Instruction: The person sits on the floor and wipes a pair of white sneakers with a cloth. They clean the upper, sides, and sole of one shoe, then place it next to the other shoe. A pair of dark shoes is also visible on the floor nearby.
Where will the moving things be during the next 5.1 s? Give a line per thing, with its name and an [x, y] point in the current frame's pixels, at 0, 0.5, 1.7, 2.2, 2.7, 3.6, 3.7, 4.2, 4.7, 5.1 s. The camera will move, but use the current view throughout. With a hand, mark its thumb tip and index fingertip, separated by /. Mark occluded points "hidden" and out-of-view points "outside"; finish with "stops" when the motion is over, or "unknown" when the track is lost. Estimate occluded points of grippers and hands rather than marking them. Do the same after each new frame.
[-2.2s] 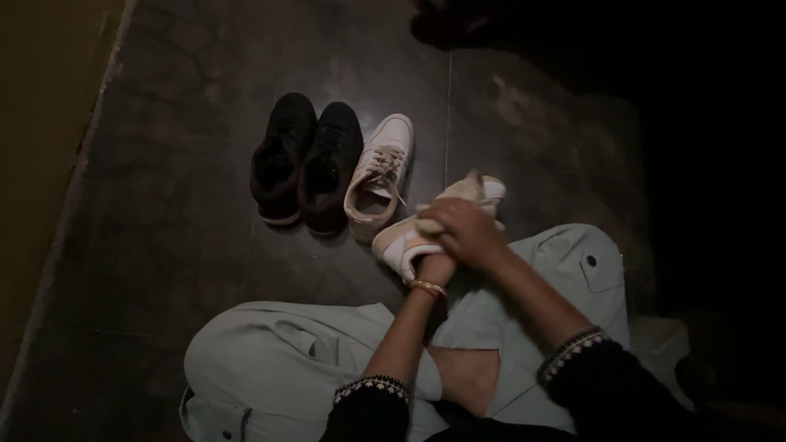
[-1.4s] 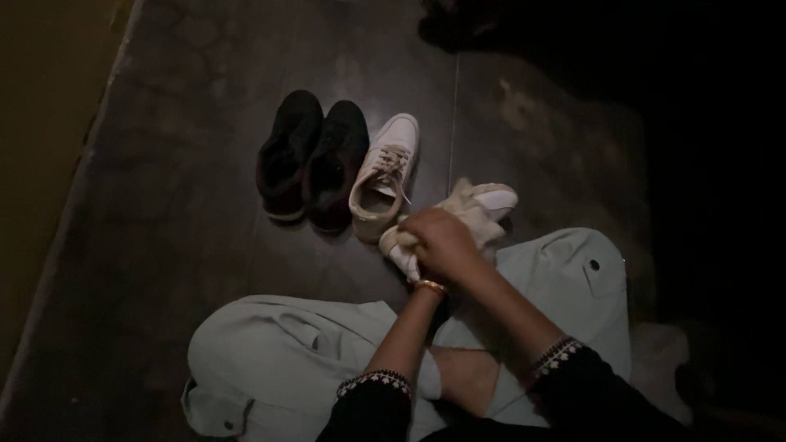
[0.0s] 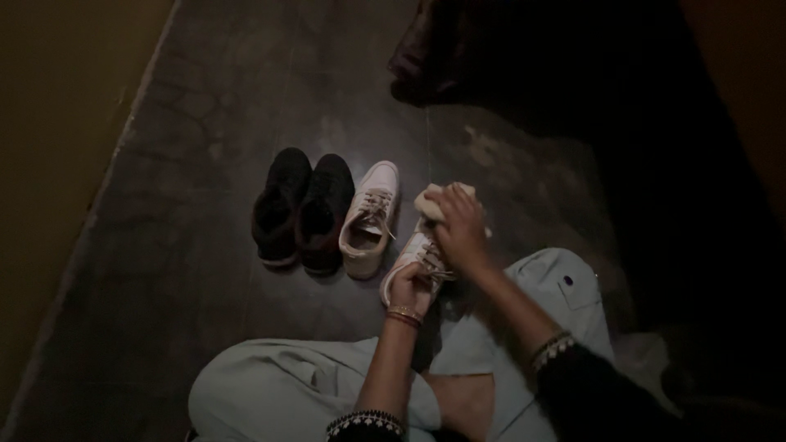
white sneaker with peach stripes: [426, 254] [419, 235] [419, 226] [419, 230] [414, 228] [417, 228] [417, 227] [415, 228] stops
beige cleaning cloth: [445, 204] [444, 221] [410, 229] [427, 241] [435, 201] [424, 238] [423, 246] [420, 238] [431, 246] [437, 213]
left hand: [423, 267]/[424, 249] [398, 249]/[404, 241] [395, 237]/[412, 227] [406, 239]/[414, 228] [403, 234]/[411, 225] stops
right hand: [438, 226]/[431, 197] [447, 238]/[441, 203] [424, 239]/[410, 211] [432, 260]/[423, 225] [438, 218]/[431, 189] [425, 253]/[423, 225] [428, 261]/[422, 233] [423, 256]/[420, 225] [440, 266]/[431, 233] [448, 230]/[442, 198]

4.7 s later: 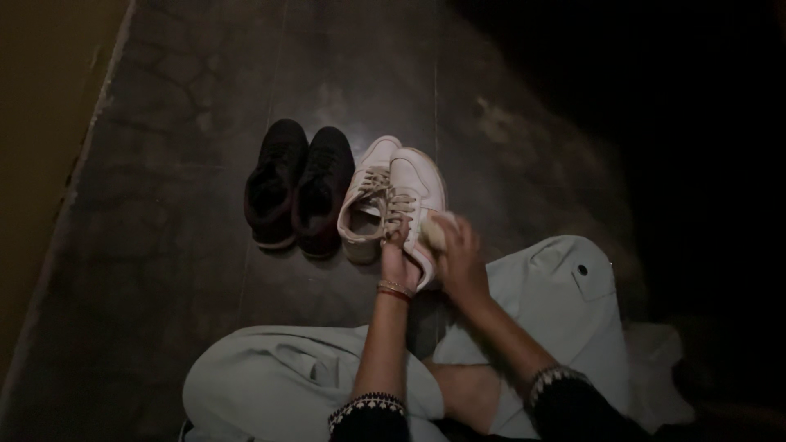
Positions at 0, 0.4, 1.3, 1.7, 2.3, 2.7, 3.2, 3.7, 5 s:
beige cleaning cloth: [437, 231] [444, 196] [450, 222] [454, 235] [454, 262] [440, 207] [447, 268] [444, 218] [455, 231]
right hand: [446, 251]/[438, 217] [455, 214]/[450, 180] [458, 236]/[451, 208] [457, 239]/[455, 213] [457, 275]/[456, 249] [428, 223]/[424, 192] [437, 292]/[426, 271] [428, 229]/[419, 199] outside

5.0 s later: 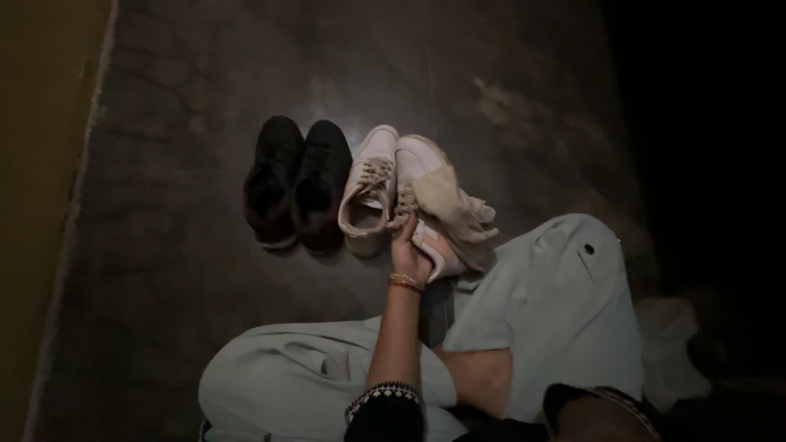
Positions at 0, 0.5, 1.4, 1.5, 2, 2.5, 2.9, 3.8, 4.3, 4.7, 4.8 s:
white sneaker with peach stripes: [430, 206] [431, 210] [432, 211] [428, 211] [425, 216] [428, 216] [436, 221] [431, 232] stops
beige cleaning cloth: [454, 211] [454, 211] [454, 211] [454, 211] [446, 172] [453, 205] [465, 245] [458, 226] [436, 193] [451, 238] [459, 237]
left hand: [411, 214]/[420, 204] [411, 217]/[419, 206] [413, 219]/[423, 208] [412, 221]/[424, 210] [408, 219]/[418, 207] [406, 225]/[424, 215] [401, 222]/[435, 221] [412, 231]/[425, 219] [413, 227]/[422, 216] stops
right hand: outside/[499, 431] outside [534, 356]/[480, 295] [446, 273]/[429, 229] [424, 194]/[412, 166] [415, 225]/[410, 208] [440, 253]/[433, 240] [431, 233]/[419, 202] [442, 210]/[440, 186] [459, 260]/[457, 236] [467, 256]/[466, 234]

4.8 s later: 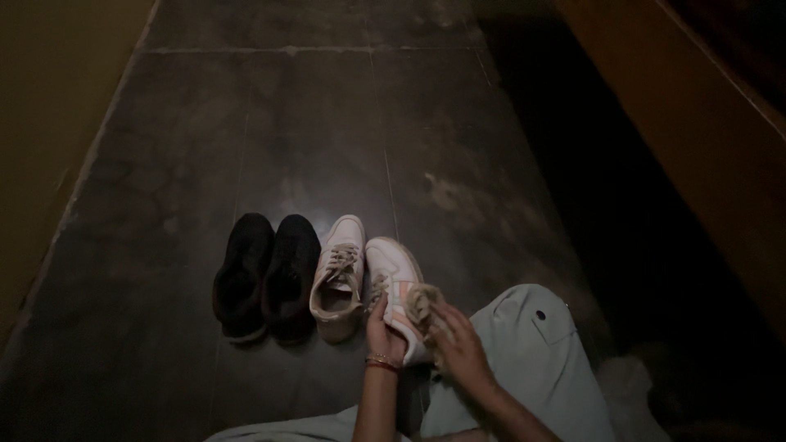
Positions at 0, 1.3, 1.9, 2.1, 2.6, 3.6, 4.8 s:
white sneaker with peach stripes: [399, 300] [341, 290] [378, 286] [401, 294] [411, 282] [405, 290] [393, 318]
beige cleaning cloth: [424, 307] [374, 291] [380, 276] [393, 273] [399, 296] [407, 301] [383, 312]
left hand: [383, 295]/[395, 284] [378, 319]/[377, 311] [410, 318]/[411, 285] [426, 339]/[424, 301] [374, 303]/[404, 286] [371, 287]/[390, 279] [372, 290]/[390, 312]
right hand: [434, 326]/[433, 305] [382, 309]/[372, 275] [366, 315]/[362, 283] [387, 314]/[384, 281] [414, 322]/[403, 298] [397, 331]/[408, 317] [410, 342]/[401, 297]

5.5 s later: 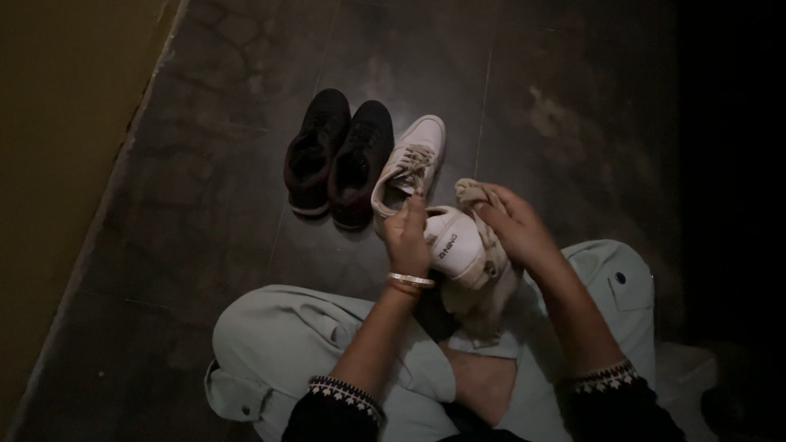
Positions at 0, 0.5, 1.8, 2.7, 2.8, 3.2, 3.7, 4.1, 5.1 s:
white sneaker with peach stripes: [461, 248] [449, 244] [463, 221] [439, 205] [450, 209] [455, 219] [460, 211] [475, 236] [485, 265]
beige cleaning cloth: [484, 246] [474, 200] [480, 189] [466, 248] [484, 255] [473, 178] [464, 249] [541, 221] [512, 224]
left hand: [413, 198]/[420, 231] [399, 193]/[408, 225] [443, 206]/[460, 202] [409, 193]/[420, 186] [408, 190]/[429, 185] [412, 193]/[448, 189] [386, 191]/[452, 194] [418, 203]/[464, 207] [472, 225]/[471, 246]
right hand: [480, 205]/[470, 192] [475, 204]/[470, 190] [478, 214]/[486, 168] [472, 265]/[485, 225] [489, 247]/[506, 220] [476, 217]/[480, 175] [476, 286]/[455, 251] [556, 226]/[568, 194] [512, 216]/[507, 205]

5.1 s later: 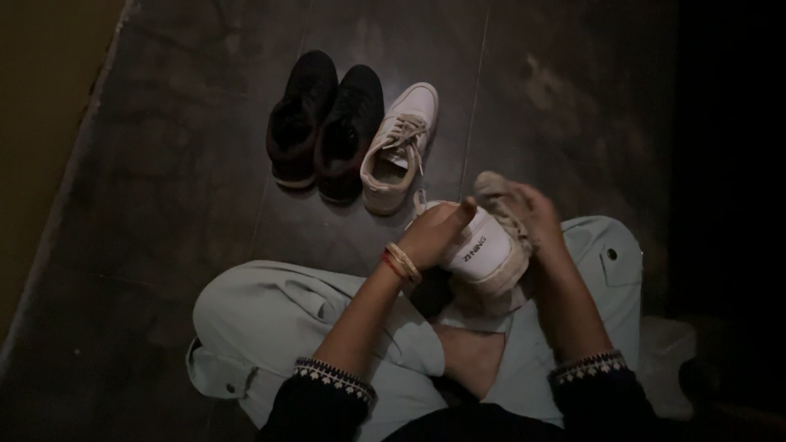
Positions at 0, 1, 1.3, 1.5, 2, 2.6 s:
white sneaker with peach stripes: [476, 248] [471, 237] [480, 224] [483, 214] [452, 207] [461, 216]
beige cleaning cloth: [504, 206] [491, 200] [497, 218] [485, 243] [465, 252] [496, 210]
left hand: [465, 206]/[462, 228] [430, 178]/[482, 207] [420, 172]/[483, 211] [411, 166]/[473, 196] [387, 162]/[437, 171] [417, 169]/[429, 158]
right hand: [505, 197]/[500, 186] [491, 238]/[485, 194] [481, 249]/[475, 221] [460, 270]/[456, 254] [460, 281]/[443, 260] [495, 234]/[501, 197]

